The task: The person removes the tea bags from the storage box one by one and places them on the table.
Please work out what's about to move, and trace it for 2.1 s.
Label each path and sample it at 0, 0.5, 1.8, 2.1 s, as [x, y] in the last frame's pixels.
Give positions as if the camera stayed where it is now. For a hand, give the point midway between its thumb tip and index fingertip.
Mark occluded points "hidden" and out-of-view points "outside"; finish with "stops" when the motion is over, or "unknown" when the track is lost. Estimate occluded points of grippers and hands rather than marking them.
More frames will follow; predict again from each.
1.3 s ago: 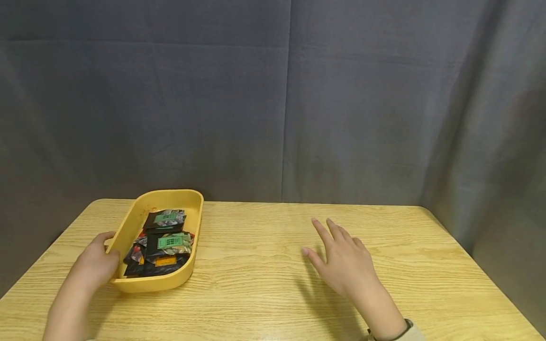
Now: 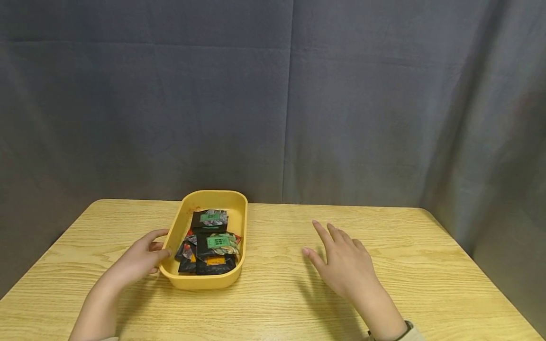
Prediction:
right hand: [308, 231] [294, 226] [234, 229] [225, 229]

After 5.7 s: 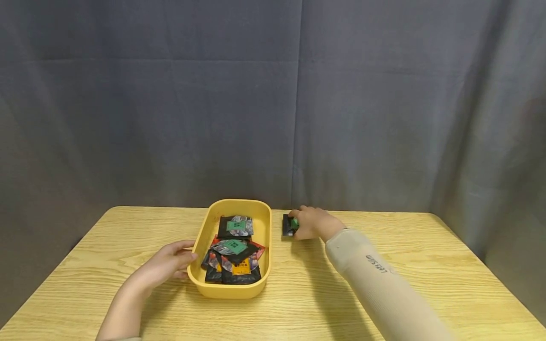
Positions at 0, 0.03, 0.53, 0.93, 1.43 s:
right hand: [293, 222] [292, 222] [289, 228] [289, 228] [283, 215]

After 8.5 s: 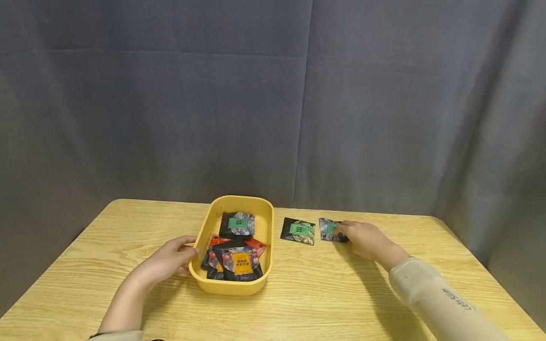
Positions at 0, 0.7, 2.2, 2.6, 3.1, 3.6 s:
right hand: [338, 233] [310, 224] [240, 257] [238, 258] [238, 255] [238, 247]

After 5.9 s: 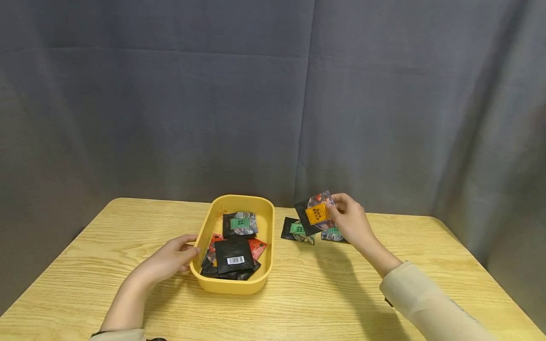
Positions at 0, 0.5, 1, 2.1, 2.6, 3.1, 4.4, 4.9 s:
black tea bag with orange label: [316, 213] [338, 213] [358, 217] [367, 233] stops
right hand: [325, 200] [348, 202] [368, 207] [381, 222] [379, 221] [361, 215] [281, 223] [250, 236]

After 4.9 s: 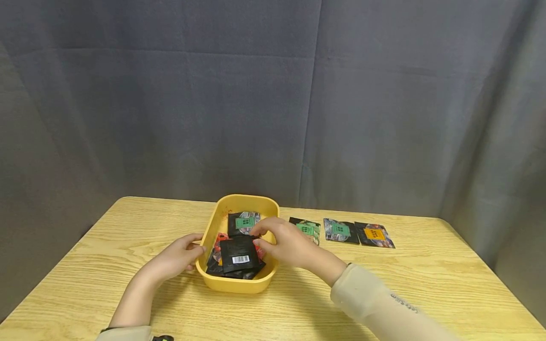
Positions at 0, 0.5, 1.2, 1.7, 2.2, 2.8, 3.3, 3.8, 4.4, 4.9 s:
black tea bag with white barcode: [239, 254] [239, 254] [238, 255] [238, 253] [241, 242] [254, 231] [284, 226] [326, 226] [361, 230] [387, 228]
right hand: [255, 235] [239, 252] [238, 254] [239, 251] [245, 238] [258, 226] [288, 221] [326, 223] [359, 226] [383, 225]

